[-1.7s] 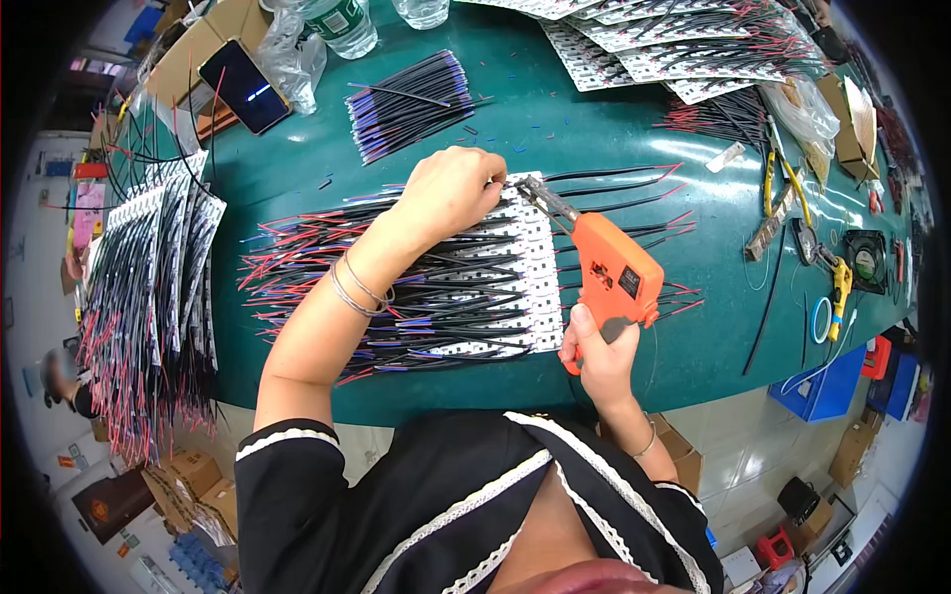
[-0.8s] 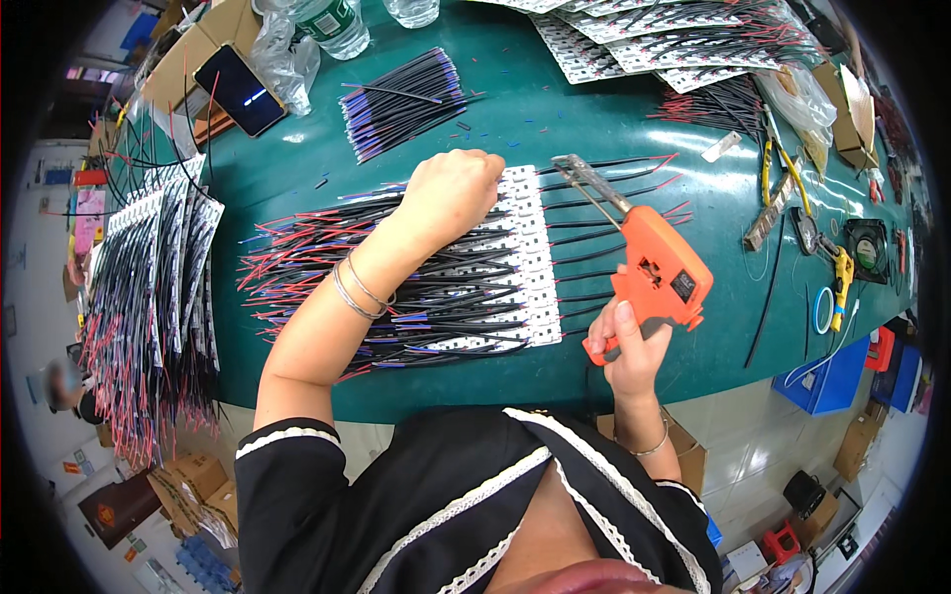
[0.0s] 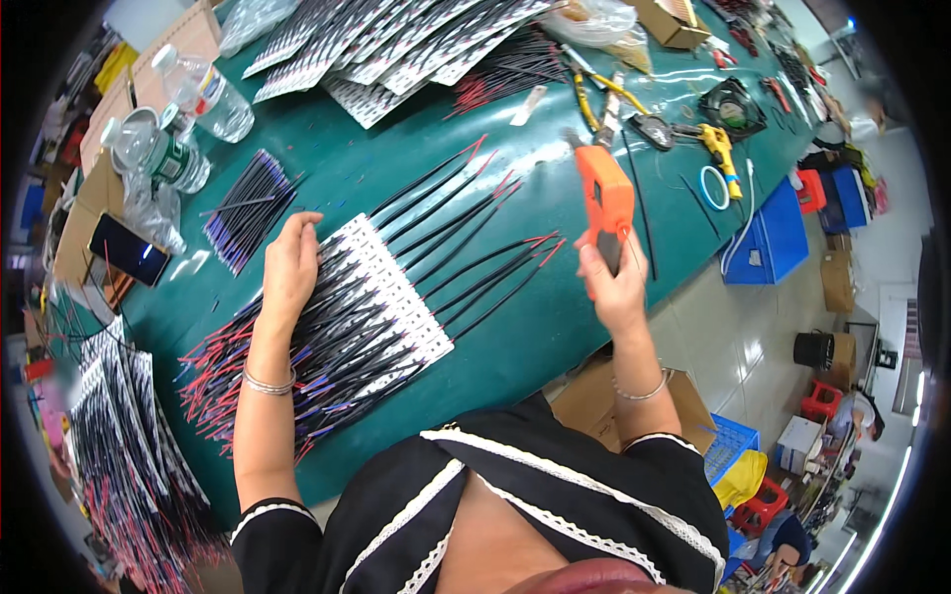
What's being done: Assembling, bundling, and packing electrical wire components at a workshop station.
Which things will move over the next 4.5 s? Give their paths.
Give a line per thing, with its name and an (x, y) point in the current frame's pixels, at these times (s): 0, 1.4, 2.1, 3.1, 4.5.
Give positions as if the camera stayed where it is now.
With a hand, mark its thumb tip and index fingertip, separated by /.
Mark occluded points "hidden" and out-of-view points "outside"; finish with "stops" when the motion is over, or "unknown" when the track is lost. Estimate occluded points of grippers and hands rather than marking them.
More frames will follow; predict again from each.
orange soldering gun: (606, 200) (653, 196) stops
white LED module panel with wires: (339, 324) (311, 362) (300, 372) (116, 517) hidden
left hand: (311, 225)/(316, 218) (272, 265)/(269, 266) (343, 422)/(369, 394) (163, 462)/(154, 453) (357, 328)/(379, 312)
right hand: (583, 246)/(593, 213) (579, 285)/(567, 265) (357, 232)/(347, 202) (74, 262)/(57, 179) (590, 305)/(595, 286)

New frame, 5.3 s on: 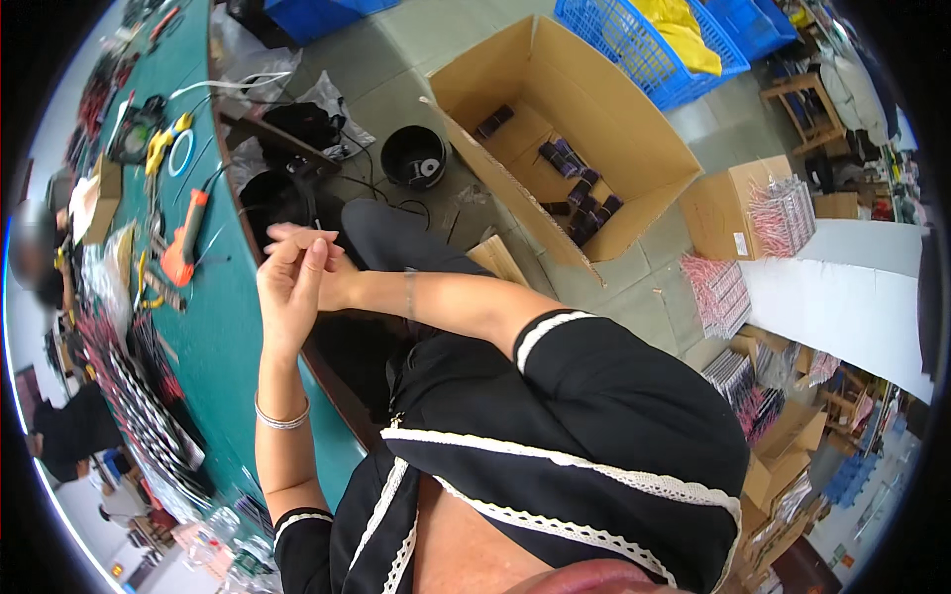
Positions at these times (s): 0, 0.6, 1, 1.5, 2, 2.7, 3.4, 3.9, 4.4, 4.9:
large open cardboard box: (562, 146) (554, 139) (562, 137) (552, 132) (539, 118) (519, 145) stops
bunch of black wire bundles with blue tips: (587, 200) (587, 200) (587, 200) (587, 200) (587, 200) (580, 234) (576, 196) (542, 126) (540, 111) (541, 131)
left hand: (322, 242)/(332, 236) (445, 222)/(446, 221) (478, 216)/(480, 215) (544, 178)/(545, 179) (566, 195)/(565, 200) (579, 180)/(583, 187) (567, 171)/(572, 179) (535, 130)/(536, 147) (527, 122)/(534, 142) (520, 121)/(533, 140)
right hand: (296, 279)/(284, 243) (526, 232)/(528, 227) (529, 228)/(528, 227) (520, 255)/(521, 233) (524, 255)/(527, 236) (570, 245)/(591, 256) (563, 201)/(575, 206) (574, 139)/(565, 140) (558, 186)/(575, 168) (587, 156)/(598, 166)

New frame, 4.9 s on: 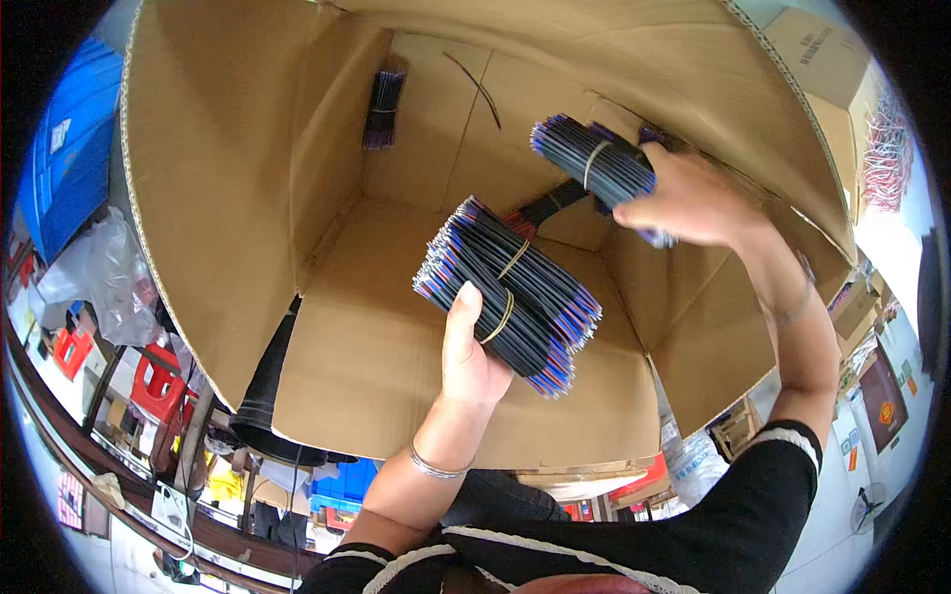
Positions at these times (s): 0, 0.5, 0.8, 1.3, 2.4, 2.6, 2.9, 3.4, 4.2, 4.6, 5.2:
bunch of black wire bundles with blue tips: (508, 294) (498, 344) (521, 335) (512, 304) (468, 356) (493, 363) (552, 345) (452, 362) (518, 404) (480, 516) outside
left hand: (446, 287)/(492, 253) (458, 296)/(546, 272) (471, 310)/(567, 283) (461, 350)/(556, 295) (460, 445)/(563, 263) (499, 440)/(553, 241) (549, 431)/(547, 242) (391, 334)/(517, 262) (418, 300)/(511, 266) (397, 511)/(428, 432) outside
right hand: (624, 218)/(641, 190) (637, 190)/(636, 189) (594, 182)/(612, 182) (603, 156)/(630, 146) (705, 332)/(701, 240) (688, 467)/(696, 355) (628, 443)/(665, 338) (539, 495)/(693, 279) (541, 463)/(631, 315) (531, 550)/(533, 450) outside

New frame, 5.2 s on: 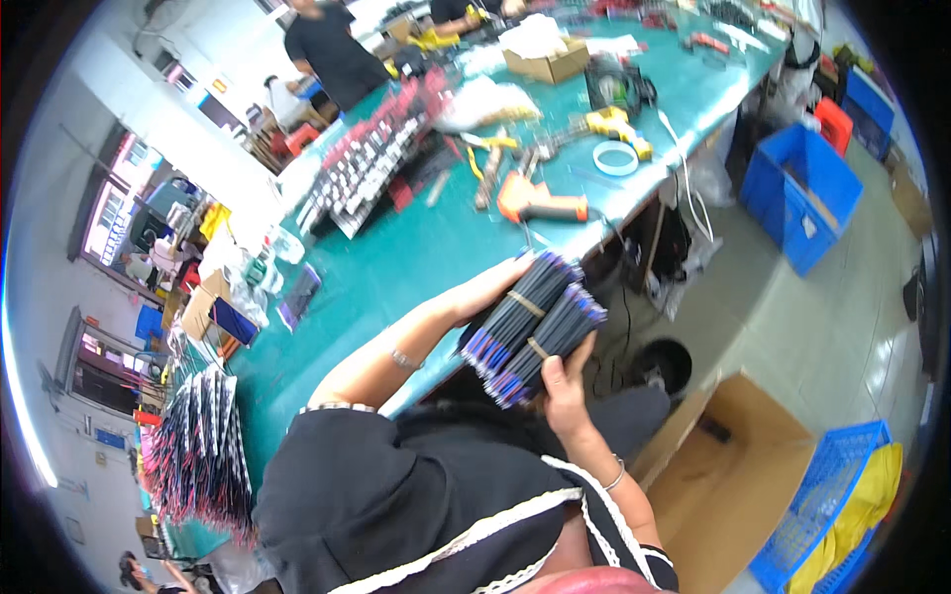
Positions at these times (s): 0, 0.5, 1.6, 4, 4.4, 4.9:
bunch of black wire bundles with blue tips: (532, 330) (399, 295) hidden (395, 290) stops
black wire bundle with blue tips: (715, 429) (715, 429) (715, 429) (447, 338) (480, 344) (496, 339)
tan rubber band: hidden hidden hidden (344, 372) (349, 391) (352, 408)
left hand: (531, 255)/(553, 270) (381, 239)/(373, 248) (479, 302)/(490, 257) (345, 367)/(356, 360) (349, 397)/(366, 384) (357, 416)/(365, 395)
right hand: (548, 353)/(584, 314) (416, 313)/(449, 278) (676, 440)/(674, 441) (378, 362)/(369, 353) (371, 389)/(366, 384) (363, 403)/(362, 400)

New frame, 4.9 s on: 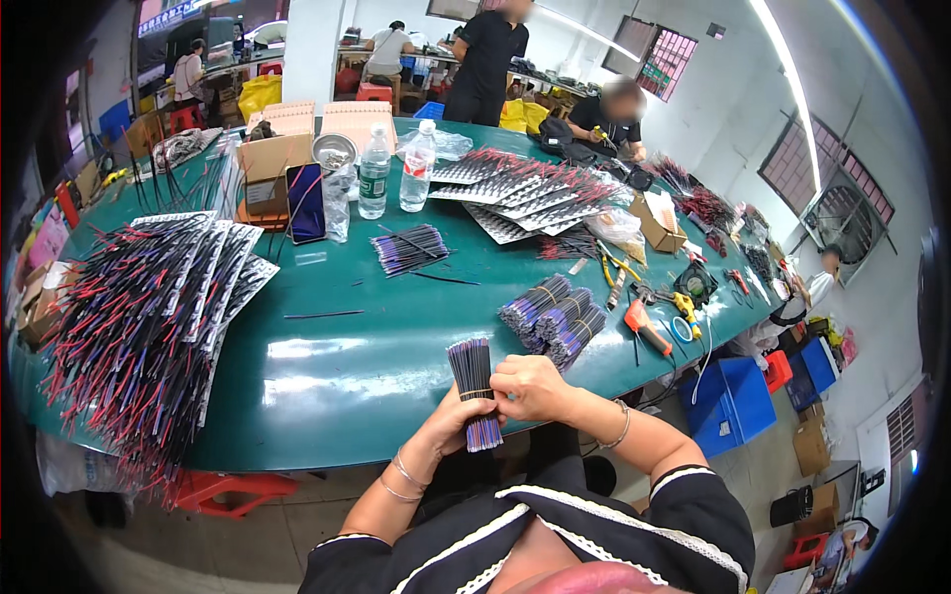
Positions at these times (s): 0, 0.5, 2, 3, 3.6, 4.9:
black wire bundle with blue tips: (475, 394) (479, 396) (495, 365) (429, 255) (405, 235) (397, 238)
tan rubber band: (477, 392) (482, 381) (497, 356) (619, 315) (616, 354) hidden
left hand: (492, 403)/(496, 386) (492, 407)/(493, 384) (517, 372)/(501, 348) (444, 274)/(433, 244) (400, 241)/(403, 214) (569, 300)/(573, 286)
right hand: (500, 393)/(508, 391) (504, 371)/(511, 373) (518, 359)/(526, 358) (617, 319)/(617, 321) (617, 357)/(617, 358) (614, 342)/(616, 344)

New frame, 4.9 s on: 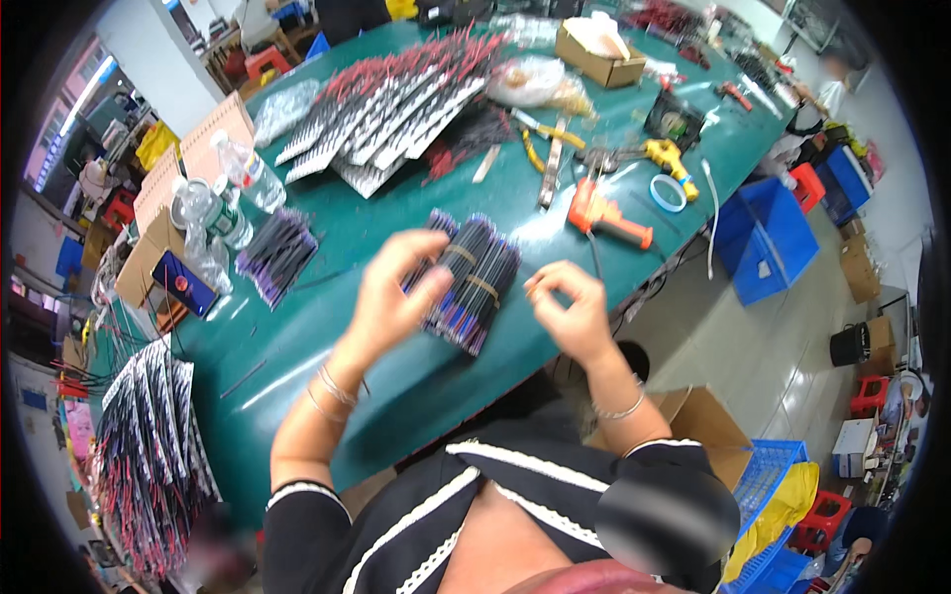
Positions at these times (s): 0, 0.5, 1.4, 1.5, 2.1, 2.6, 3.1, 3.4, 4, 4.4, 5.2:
black wire bundle with blue tips: (461, 264) (461, 264) (461, 264) (461, 264) (461, 264) (457, 269) (467, 269) (461, 266) (388, 284) (402, 318) (410, 328)
tan rubber band: hidden hidden hidden hidden hidden hidden hidden (465, 257) (384, 264) (402, 302) (523, 129)
left hand: (440, 271)/(442, 245) (290, 260)/(283, 253) (312, 305)/(320, 290) (313, 309)/(321, 295) (430, 276)/(420, 254) (465, 279)/(446, 260) (474, 278)/(462, 243) (464, 269)/(449, 228) (408, 291)/(415, 251) (423, 335)/(435, 285) (423, 360)/(435, 316)
right hand: (538, 293)/(541, 296) (495, 314)/(496, 314) (558, 402)/(558, 406) (556, 398)/(557, 400) (580, 345)/(575, 343) (605, 342)/(601, 339) (624, 337)/(622, 335) (657, 333)/(657, 327) (435, 264)/(423, 247) (434, 298)/(427, 290) (523, 136)/(522, 141)

